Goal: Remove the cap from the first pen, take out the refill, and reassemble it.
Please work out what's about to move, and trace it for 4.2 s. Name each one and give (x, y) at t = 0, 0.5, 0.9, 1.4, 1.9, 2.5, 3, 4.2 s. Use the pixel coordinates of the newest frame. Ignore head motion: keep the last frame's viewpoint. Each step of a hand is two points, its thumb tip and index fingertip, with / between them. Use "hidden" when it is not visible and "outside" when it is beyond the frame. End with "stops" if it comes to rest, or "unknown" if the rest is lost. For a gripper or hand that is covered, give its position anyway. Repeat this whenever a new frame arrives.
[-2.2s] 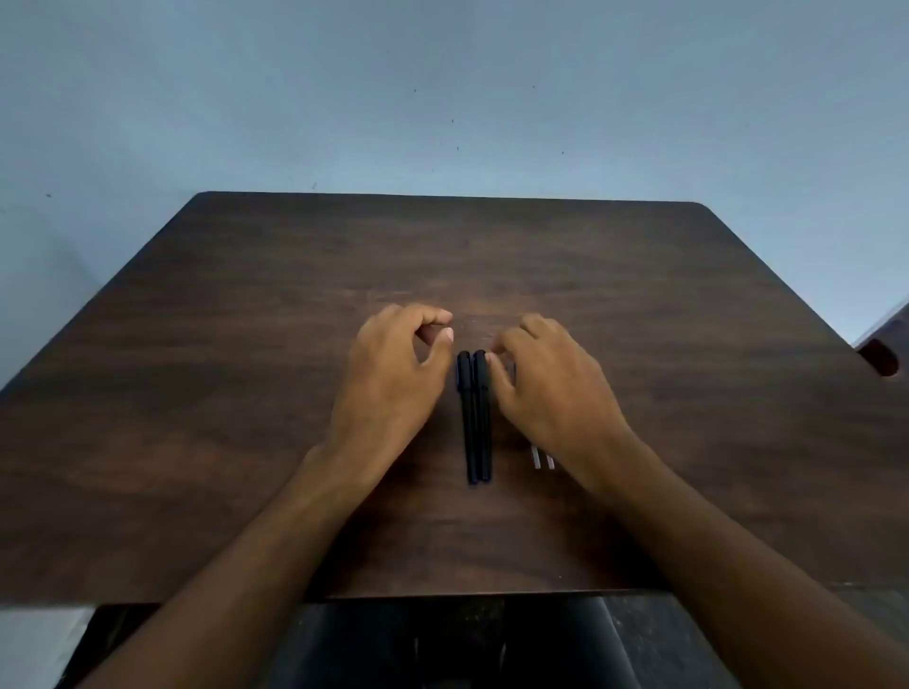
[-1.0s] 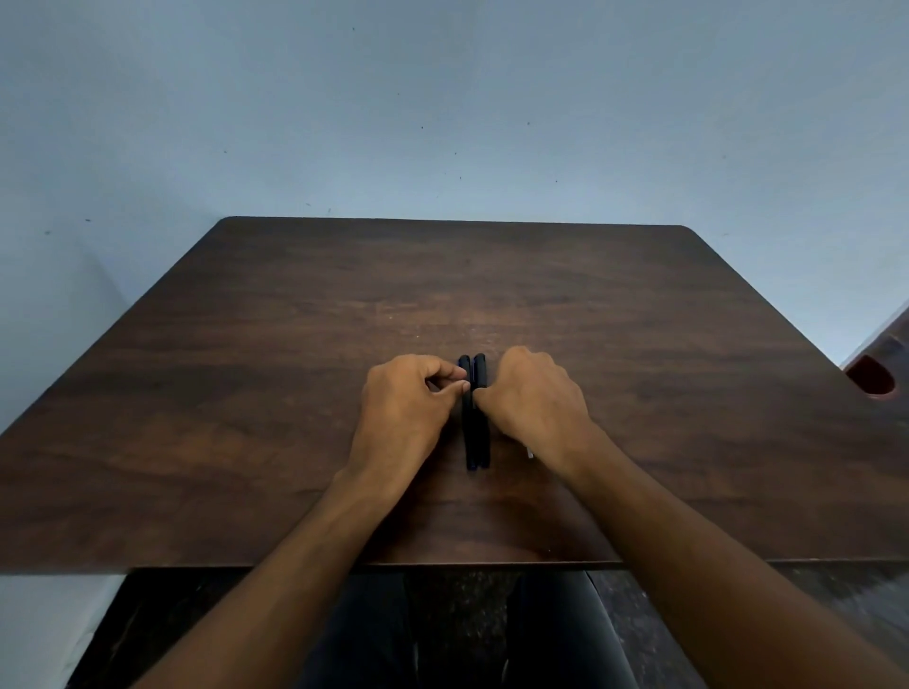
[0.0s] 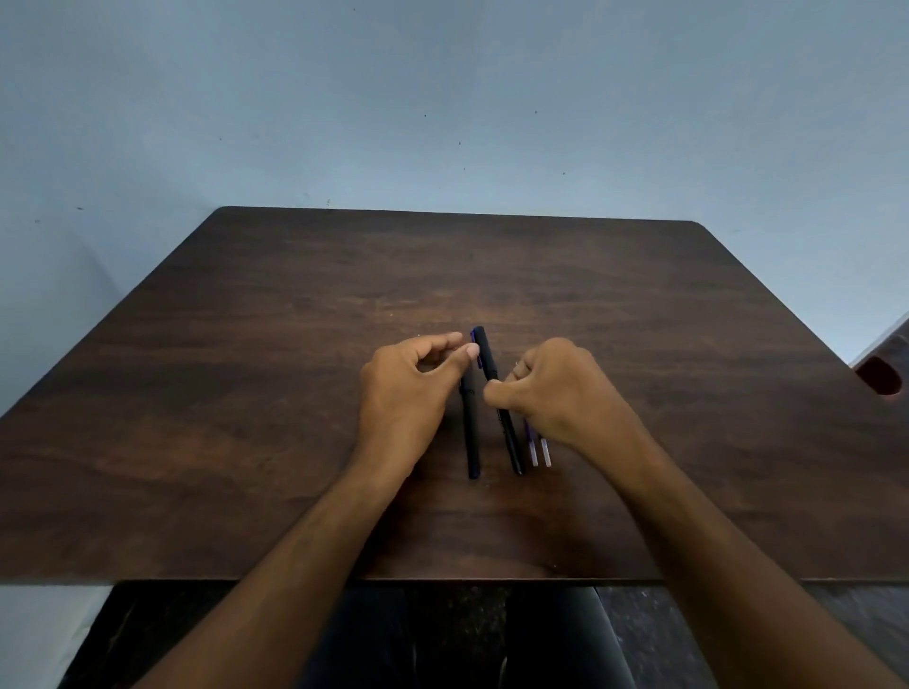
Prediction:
black pen barrel: (507, 428) (522, 423) (533, 398) hidden hidden (615, 411) (653, 421) (582, 423)
black pen cap: (481, 347) (472, 342) (475, 335) (475, 332) (473, 328) (517, 352) (577, 389) hidden
black and blue pen grip section: hidden hidden hidden hidden hidden (574, 333) (619, 350) (540, 345)
left hand: (473, 348)/(465, 337) (479, 344)/(480, 355) (487, 336)/(486, 346) (488, 335)/(485, 345) (482, 330)/(483, 341) (522, 342)/(505, 353) (590, 367)/(568, 379) (544, 335)/(544, 337)
right hand: (485, 390)/(515, 408) (494, 355)/(489, 390) (499, 345)/(493, 381) (496, 339)/(491, 371) (492, 336)/(476, 353) (592, 352)/(569, 372) (618, 367)/(622, 381) (551, 371)/(545, 384)

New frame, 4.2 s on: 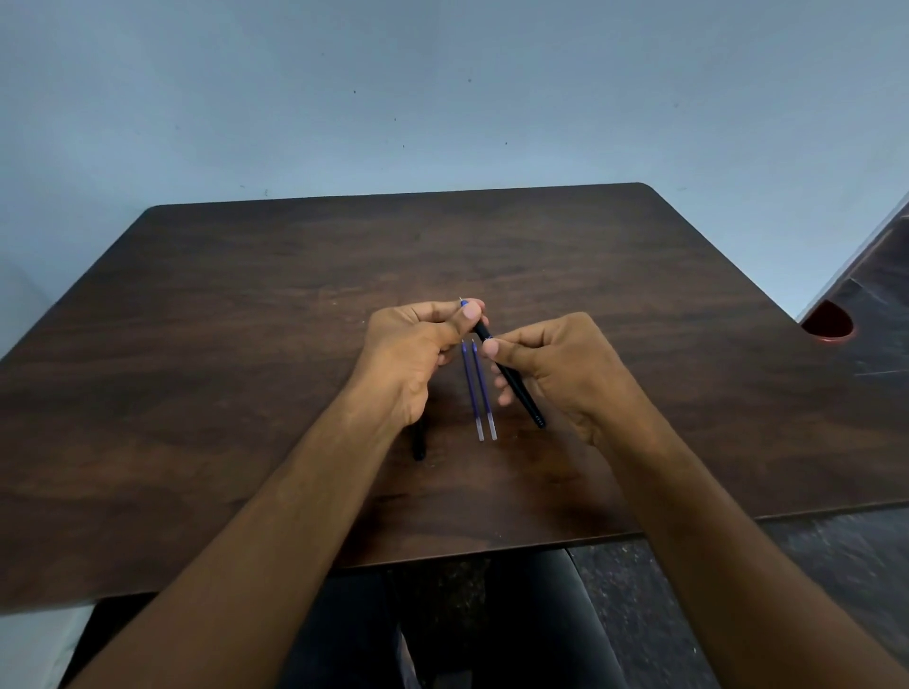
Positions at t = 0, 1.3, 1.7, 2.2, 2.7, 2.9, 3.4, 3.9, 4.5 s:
black pen barrel: (521, 393) (523, 379) (526, 378) (520, 382) (517, 383) (510, 381) (511, 377) (514, 375) (526, 382)
black and blue pen grip section: (476, 320) (472, 309) (473, 311) (468, 316) (465, 315) (461, 312) (460, 309) (461, 309) (451, 297)
left hand: (478, 309)/(480, 312) (475, 311)/(478, 300) (475, 311)/(478, 301) (466, 314)/(473, 305) (460, 314)/(470, 306) (466, 300)/(458, 307) (471, 300)/(463, 308) (471, 297)/(469, 300) (462, 275)/(451, 291)
right hand: (487, 345)/(484, 358) (484, 334)/(486, 336) (486, 336)/(488, 335) (480, 338)/(482, 338) (476, 339)/(481, 340) (474, 337)/(477, 339) (476, 335)/(478, 334) stops

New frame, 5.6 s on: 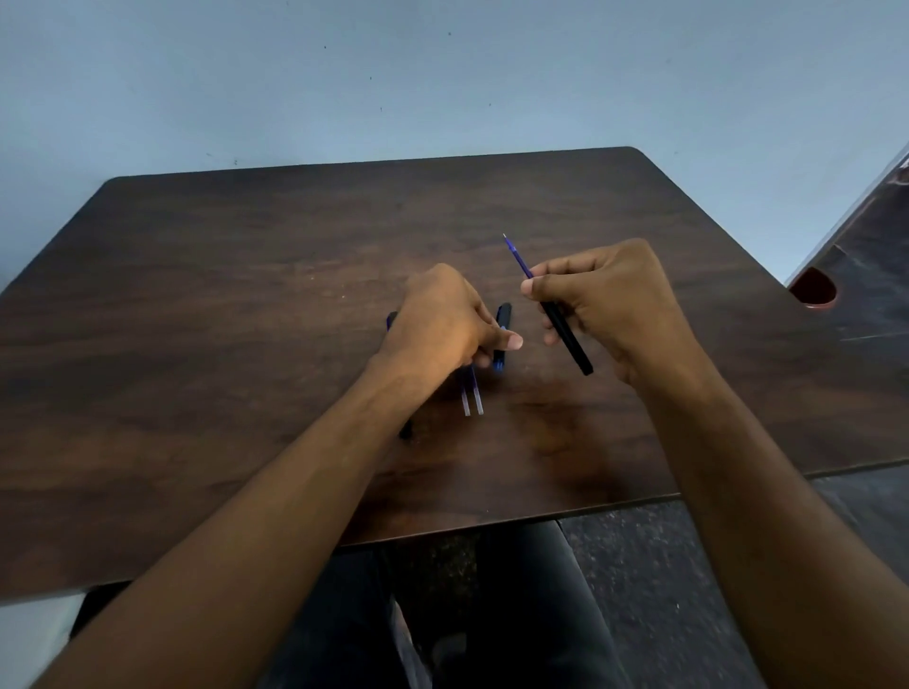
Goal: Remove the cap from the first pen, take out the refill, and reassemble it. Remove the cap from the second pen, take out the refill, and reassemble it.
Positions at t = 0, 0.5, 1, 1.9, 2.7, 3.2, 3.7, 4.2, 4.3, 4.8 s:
black pen barrel: (565, 334) (568, 342) (560, 348) (516, 361) (508, 362) (467, 366) (440, 372) (439, 373) (438, 374) (436, 356)
blue ink refill: (520, 260) (524, 271) (512, 276) (442, 289) (389, 273) (327, 322) (283, 382) (293, 389) stops
left hand: (524, 336)/(499, 336) (535, 348)/(500, 327) (507, 316)/(478, 300) (435, 271)/(434, 280) (377, 240)/(376, 254) (340, 281)/(333, 293) (311, 340)/(293, 351) (323, 342)/(301, 353) (323, 344)/(301, 355) (348, 316)/(334, 317)
right hand: (524, 280)/(527, 283) (526, 293)/(531, 295) (516, 297)/(523, 301) (468, 323)/(477, 320) (462, 328)/(467, 324) (433, 355)/(431, 333) (403, 355)/(406, 338) (403, 355)/(411, 339) (401, 357)/(411, 341) (419, 315)/(430, 315)

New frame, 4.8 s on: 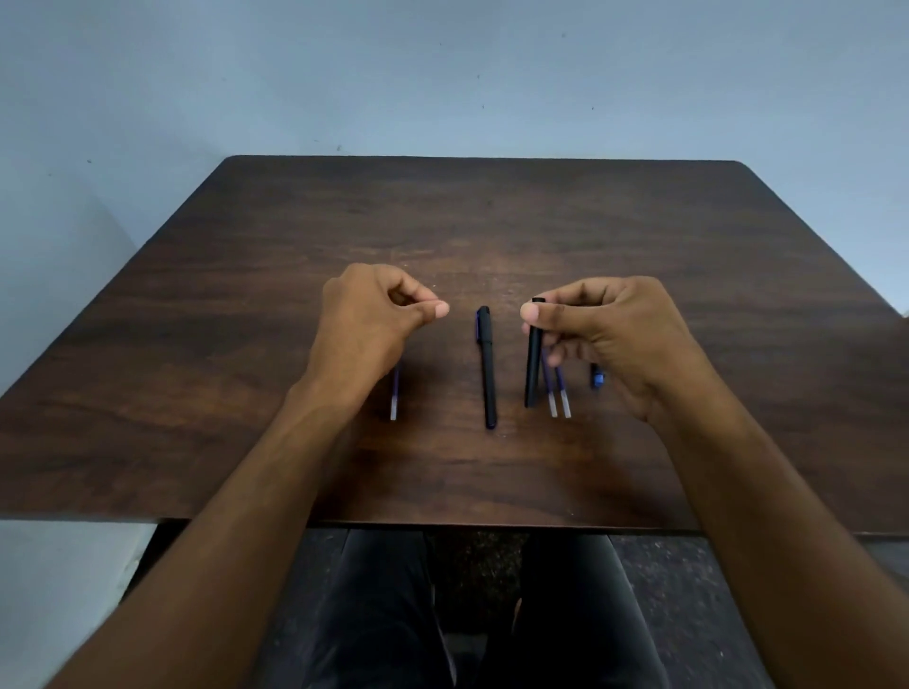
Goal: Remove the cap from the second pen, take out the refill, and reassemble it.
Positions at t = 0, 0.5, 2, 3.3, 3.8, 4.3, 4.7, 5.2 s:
black pen barrel: (534, 355) (538, 355) (493, 335) (483, 333) (483, 332) (480, 330) (482, 327) (492, 335)
blue ink refill: (560, 381) (560, 381) (564, 368) (573, 288) (553, 304) (542, 308) (541, 304) (556, 317)
left hand: (449, 306)/(436, 306) (564, 334)/(552, 313) (505, 341)/(497, 310) (494, 342)/(493, 312) (493, 341)/(494, 313) (492, 339)/(493, 308) (494, 338)/(494, 308) (501, 345)/(503, 316)
right hand: (525, 313)/(531, 314) (560, 311)/(566, 312) (547, 345)/(579, 337) (566, 293)/(565, 302) (526, 315)/(535, 330) (565, 291)/(563, 302) (564, 286)/(564, 301) (604, 334)/(629, 360)

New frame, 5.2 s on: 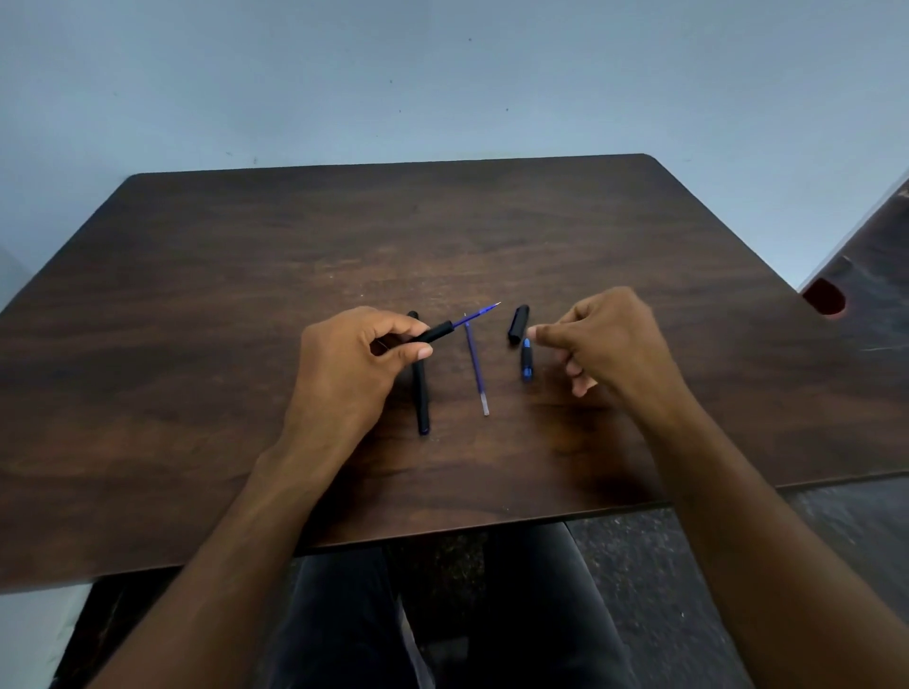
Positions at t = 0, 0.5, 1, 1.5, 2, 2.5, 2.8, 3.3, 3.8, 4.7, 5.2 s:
black and blue pen grip section: (527, 359) (528, 358) (539, 295) (526, 295) (506, 300) (502, 298) (502, 297) (476, 313) (479, 313) (464, 314) (467, 320)
left hand: (427, 348)/(426, 319) (427, 349)/(424, 320) (425, 352)/(422, 324) (425, 352)/(422, 321) (423, 351)/(423, 322) (415, 340)/(416, 316) (415, 341)/(418, 319) (417, 341)/(419, 317) (417, 342)/(419, 317) (409, 339)/(413, 316) (407, 340)/(414, 317)
right hand: (529, 328)/(554, 350) (511, 353)/(542, 370) (540, 299)/(530, 308) (531, 297)/(519, 304) (513, 304)/(503, 308) (503, 303)/(498, 306) (499, 307)/(495, 305) (473, 323)/(471, 318) (476, 325)/(474, 318) (490, 310)/(488, 294) (488, 305)/(486, 326)

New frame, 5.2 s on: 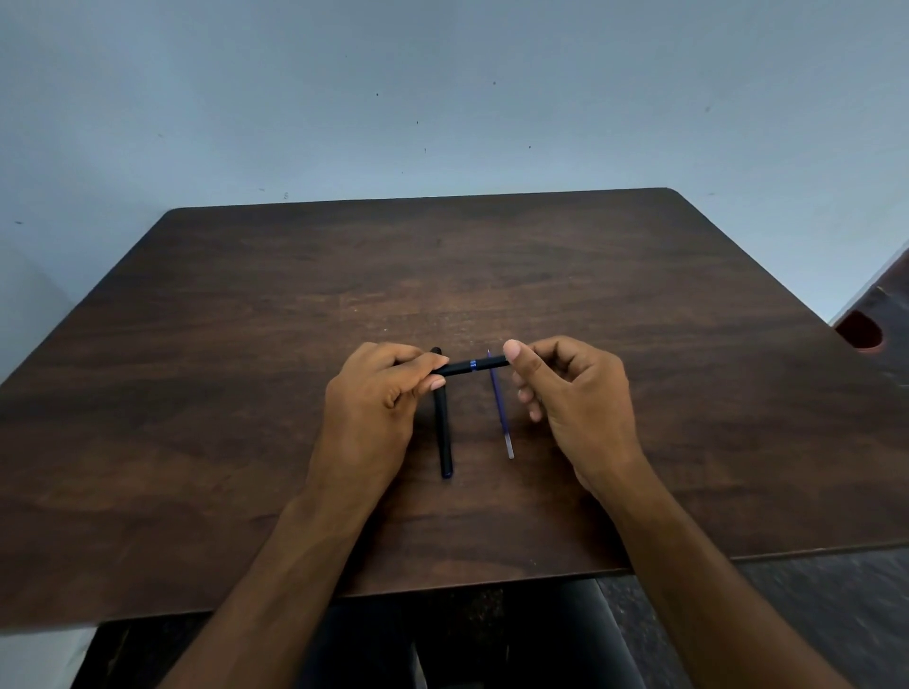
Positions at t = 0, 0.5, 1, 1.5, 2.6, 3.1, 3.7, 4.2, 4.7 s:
right hand: (514, 344)/(511, 365) (515, 355)/(511, 346) (509, 359)/(510, 340) (510, 351)/(505, 352) (506, 348)/(503, 369) (501, 359)/(500, 362) (495, 370)/(506, 338) (499, 368)/(500, 348) (500, 364)/(500, 349)

